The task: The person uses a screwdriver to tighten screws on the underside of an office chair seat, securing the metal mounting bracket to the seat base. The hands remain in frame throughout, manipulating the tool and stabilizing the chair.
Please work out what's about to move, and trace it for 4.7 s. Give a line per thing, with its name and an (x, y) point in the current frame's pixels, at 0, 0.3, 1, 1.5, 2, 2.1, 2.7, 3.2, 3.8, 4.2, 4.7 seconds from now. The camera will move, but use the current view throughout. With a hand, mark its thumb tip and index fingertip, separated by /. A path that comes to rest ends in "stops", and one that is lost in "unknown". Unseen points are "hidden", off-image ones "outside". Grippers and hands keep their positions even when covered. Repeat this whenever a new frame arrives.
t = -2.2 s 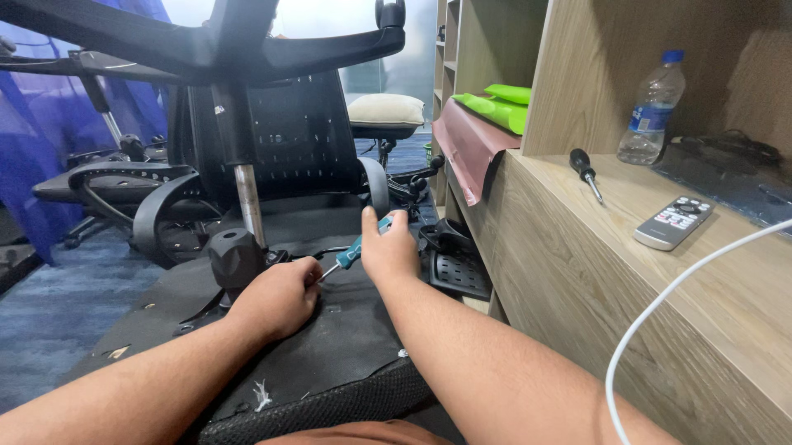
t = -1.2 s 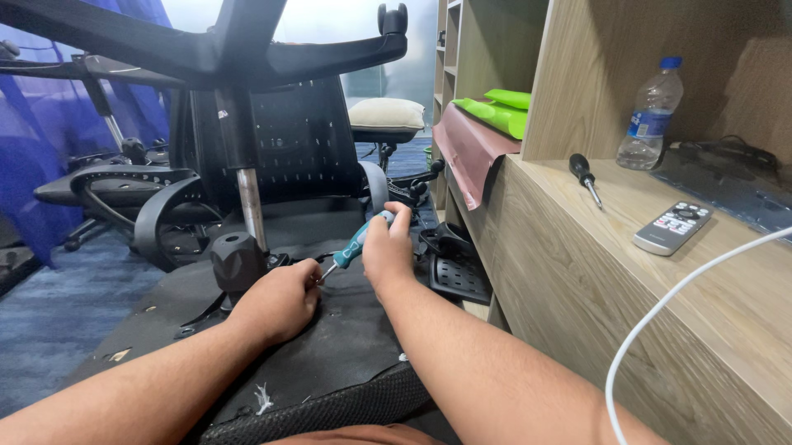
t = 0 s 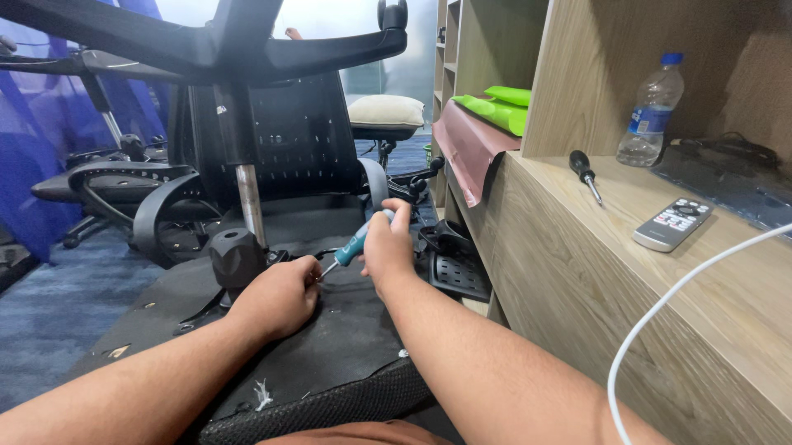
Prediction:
right hand: (375, 218)/(381, 211) (374, 211)/(385, 217) (359, 212)/(382, 213) (374, 212)/(380, 222) (377, 215)/(376, 209) (378, 215)/(377, 218) (373, 223)/(376, 217) (376, 224)/(379, 224) (368, 214)/(385, 216) (371, 209)/(382, 213) (380, 220)/(377, 220)

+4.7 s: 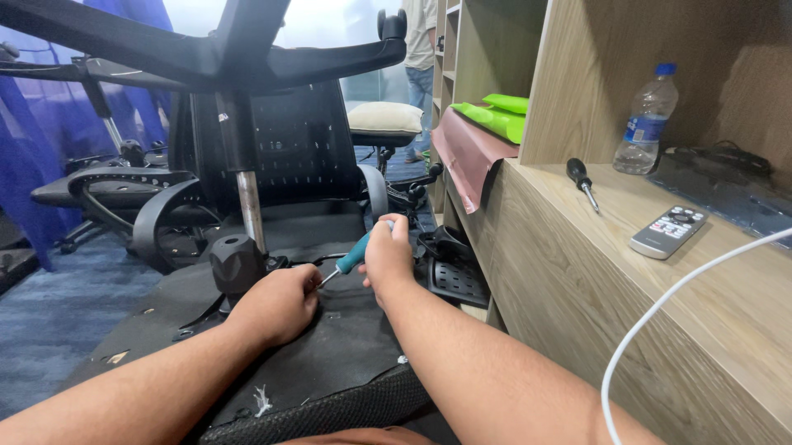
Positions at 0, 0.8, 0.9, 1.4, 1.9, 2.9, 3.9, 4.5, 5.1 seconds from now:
right hand: (379, 226)/(377, 226) (373, 229)/(375, 222) (376, 231)/(378, 232) (376, 223)/(377, 228) (367, 224)/(385, 227) (376, 225)/(378, 225) (360, 221)/(382, 218) (374, 224)/(378, 221) (364, 221)/(380, 225)

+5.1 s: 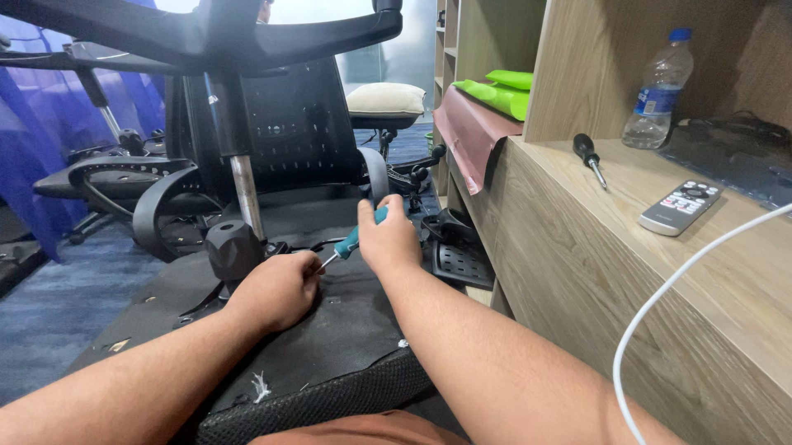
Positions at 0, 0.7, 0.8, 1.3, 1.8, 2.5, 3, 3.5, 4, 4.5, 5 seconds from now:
right hand: (365, 203)/(382, 206) (371, 203)/(377, 208) (365, 199)/(381, 204) (366, 206)/(383, 206) (372, 202)/(382, 201) (369, 200)/(384, 203) (367, 200)/(383, 205) (371, 204)/(382, 199) (381, 205)/(380, 208) (378, 207)/(379, 212) (369, 198)/(383, 204)

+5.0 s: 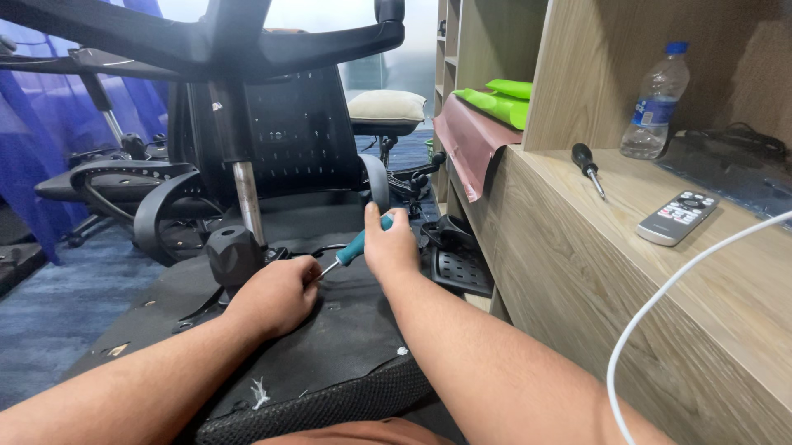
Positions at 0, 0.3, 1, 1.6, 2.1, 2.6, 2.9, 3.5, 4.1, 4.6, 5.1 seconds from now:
right hand: (368, 206)/(382, 212) (372, 217)/(376, 218) (376, 218)/(380, 215) (377, 211)/(381, 224) (385, 205)/(380, 218) (372, 211)/(383, 223) (377, 215)/(378, 219) (376, 211)/(376, 215) (377, 215)/(378, 222) (369, 207)/(381, 218) (374, 215)/(376, 213)

